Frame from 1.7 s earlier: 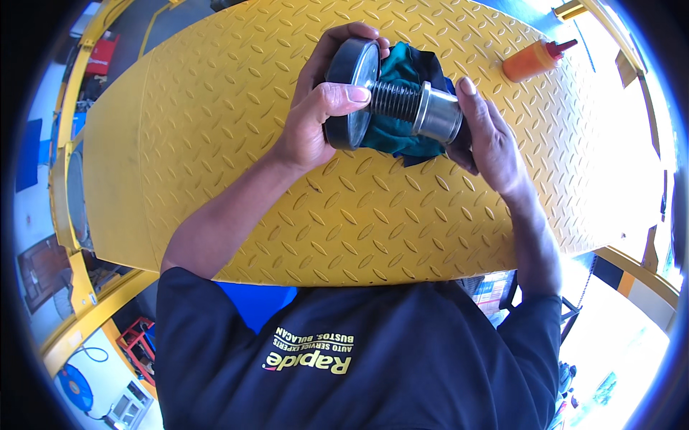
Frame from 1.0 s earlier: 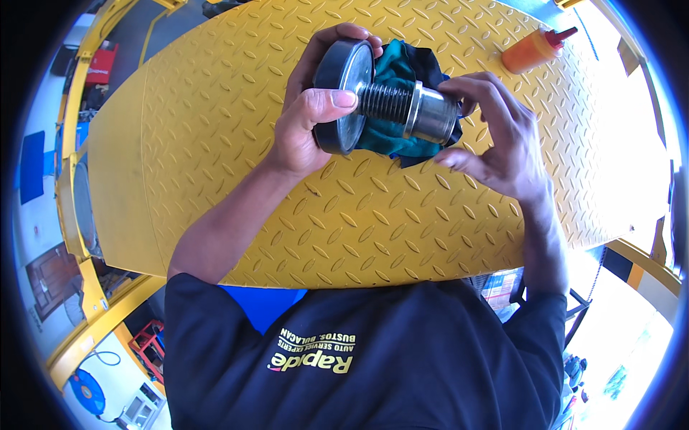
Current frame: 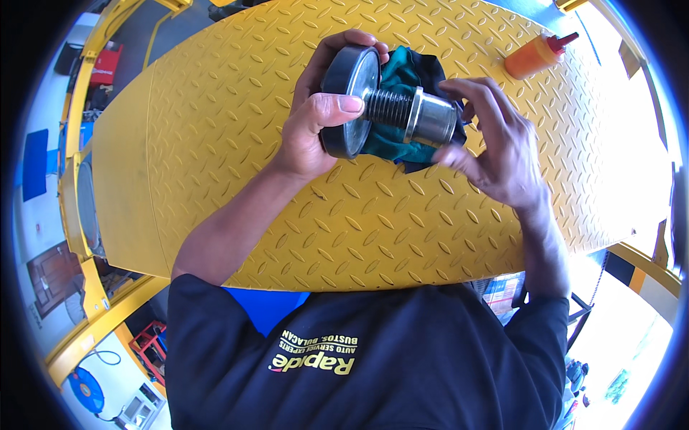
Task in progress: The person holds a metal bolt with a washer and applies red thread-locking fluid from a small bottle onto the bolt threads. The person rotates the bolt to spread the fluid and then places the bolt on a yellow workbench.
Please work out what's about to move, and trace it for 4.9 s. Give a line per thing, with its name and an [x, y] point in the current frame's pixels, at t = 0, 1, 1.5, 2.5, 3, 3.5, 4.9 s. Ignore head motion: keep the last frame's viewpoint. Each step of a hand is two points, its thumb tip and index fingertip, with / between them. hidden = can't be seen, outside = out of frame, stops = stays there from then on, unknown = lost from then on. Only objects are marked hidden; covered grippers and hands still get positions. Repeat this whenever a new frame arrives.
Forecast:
left hand: [340, 99]/[374, 35] [343, 102]/[375, 36] [343, 107]/[373, 38] [330, 104]/[367, 36] stops
right hand: [436, 136]/[446, 106] [432, 144]/[445, 103] [426, 135]/[441, 112] [418, 134]/[434, 114] [427, 111]/[430, 122] [404, 132]/[422, 129] [407, 109]/[420, 135]

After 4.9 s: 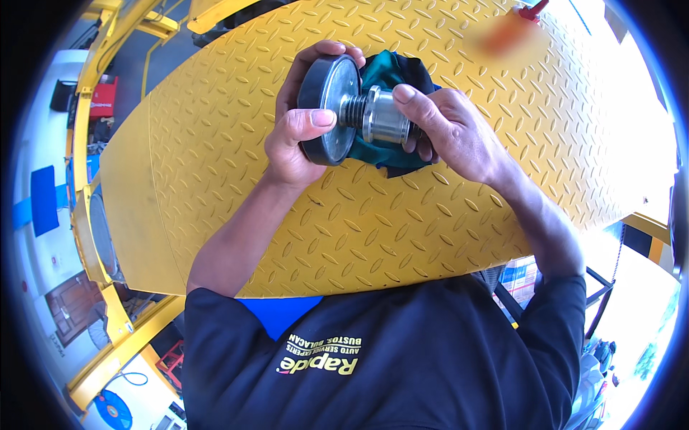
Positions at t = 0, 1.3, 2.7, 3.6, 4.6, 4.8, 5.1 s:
right hand: [385, 107]/[408, 130] [383, 139]/[390, 86] [373, 116]/[390, 105] [372, 129]/[387, 93] [364, 117]/[387, 107] [373, 127]/[381, 95] [366, 129]/[381, 93]

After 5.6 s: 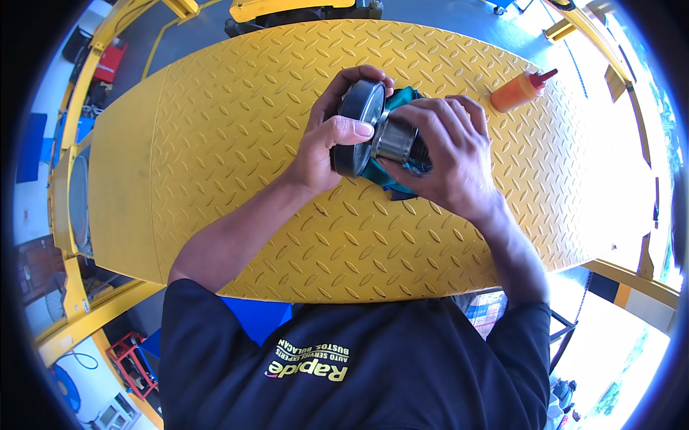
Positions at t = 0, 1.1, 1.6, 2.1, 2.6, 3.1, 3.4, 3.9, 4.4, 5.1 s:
threaded metal bolt with round black head and sleeve: [377, 132] [373, 133] [377, 134] [380, 134] [379, 141] [357, 128] [356, 129] [361, 129] [383, 136] [383, 134]
left hand: [356, 129]/[385, 75] [358, 135]/[385, 78] [362, 133]/[388, 77] [363, 143]/[386, 82] [375, 160]/[395, 89] [356, 137]/[365, 77] [359, 134]/[368, 78] [359, 130]/[373, 78] [368, 133]/[380, 78] [367, 129]/[379, 76]
right hand: [390, 155]/[398, 114] [384, 159]/[398, 122] [383, 153]/[402, 119] [382, 156]/[404, 136] [381, 179]/[393, 153] [389, 143]/[397, 129] [390, 145]/[394, 118] [392, 159]/[397, 113] [551, 138]/[525, 123] [518, 84]/[499, 72]

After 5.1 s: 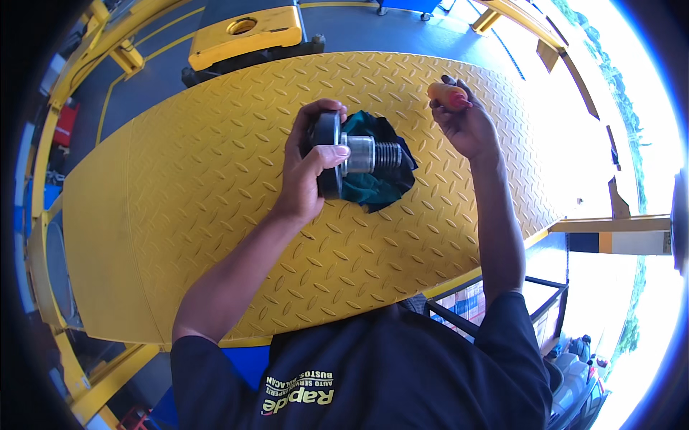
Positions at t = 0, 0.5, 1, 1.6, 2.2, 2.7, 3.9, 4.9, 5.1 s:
orange squeeze bottle with red nozzle: [448, 97] [396, 97] [418, 98] [422, 105] [426, 103] [431, 100] [435, 102] [434, 104] [423, 104]
right hand: [455, 85]/[437, 79] [407, 79]/[395, 74] [433, 84]/[428, 70] [432, 83]/[448, 56] [438, 89]/[457, 53] [436, 91]/[457, 65] [436, 93]/[469, 68] [438, 90]/[459, 63] [431, 80]/[436, 61]

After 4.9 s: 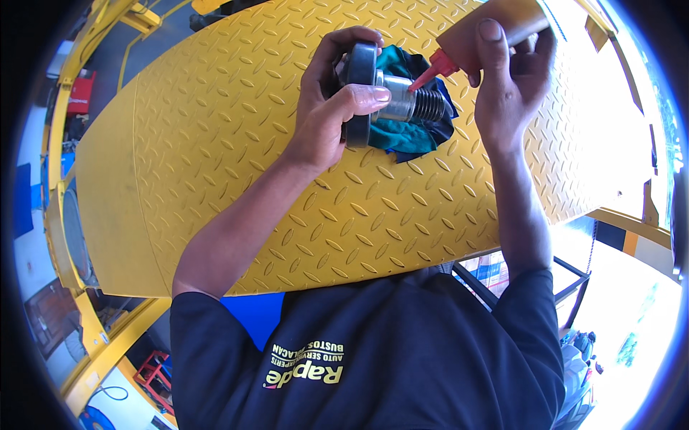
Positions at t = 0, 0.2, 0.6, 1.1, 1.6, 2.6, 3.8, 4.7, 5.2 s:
threaded metal bolt with round black head and sleeve: [385, 98] [384, 97] [390, 96] [391, 99] [392, 103] [388, 104] [388, 88] [389, 88] [377, 79]
orange squeeze bottle with red nozzle: [488, 35] [468, 33] [448, 33] [443, 45] [456, 50] [458, 44] [459, 41] [459, 42] [464, 37]
left hand: [368, 96]/[377, 38] [371, 95]/[376, 37] [400, 116]/[415, 61] [402, 123]/[372, 42] [407, 145]/[370, 47] [399, 142]/[367, 44] [388, 116]/[389, 29] [378, 145]/[378, 16] [387, 107]/[364, 27]
right hand: [490, 26]/[515, 4] [481, 15]/outside [468, 19]/[448, 18] [461, 26]/[444, 30] [463, 35]/[474, 18] [462, 31]/[484, 15] [465, 27]/[492, 14] [466, 27]/[487, 16] [474, 22]/[488, 15]

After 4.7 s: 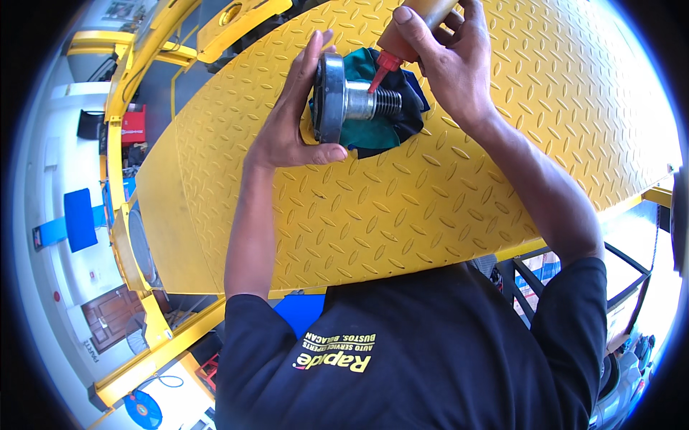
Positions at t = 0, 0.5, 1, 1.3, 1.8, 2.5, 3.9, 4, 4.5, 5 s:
threaded metal bolt with round black head and sleeve: [349, 99] [347, 90] [347, 92] [350, 90] [354, 87] [354, 95] [343, 131] [346, 130] [339, 123] [343, 123]
orange squeeze bottle with red nozzle: [412, 27] [420, 19] [413, 21] [417, 20] [418, 24] [419, 26] [404, 40] stops
left hand: [351, 154]/[321, 36] [357, 116]/[326, 45] [354, 156]/[328, 37] [370, 127]/[333, 36] [364, 137]/[346, 43] [366, 133]/[334, 49] [374, 173]/[330, 105] [378, 174]/[337, 106] [375, 179]/[343, 99] [362, 183]/[345, 98]
right hand: [401, 11]/outside [412, 1]/outside [403, 7]/outside [406, 6]/outside [411, 1]/outside [414, 3]/outside [393, 21]/outside [392, 19]/outside [389, 34]/outside [399, 30]/outside

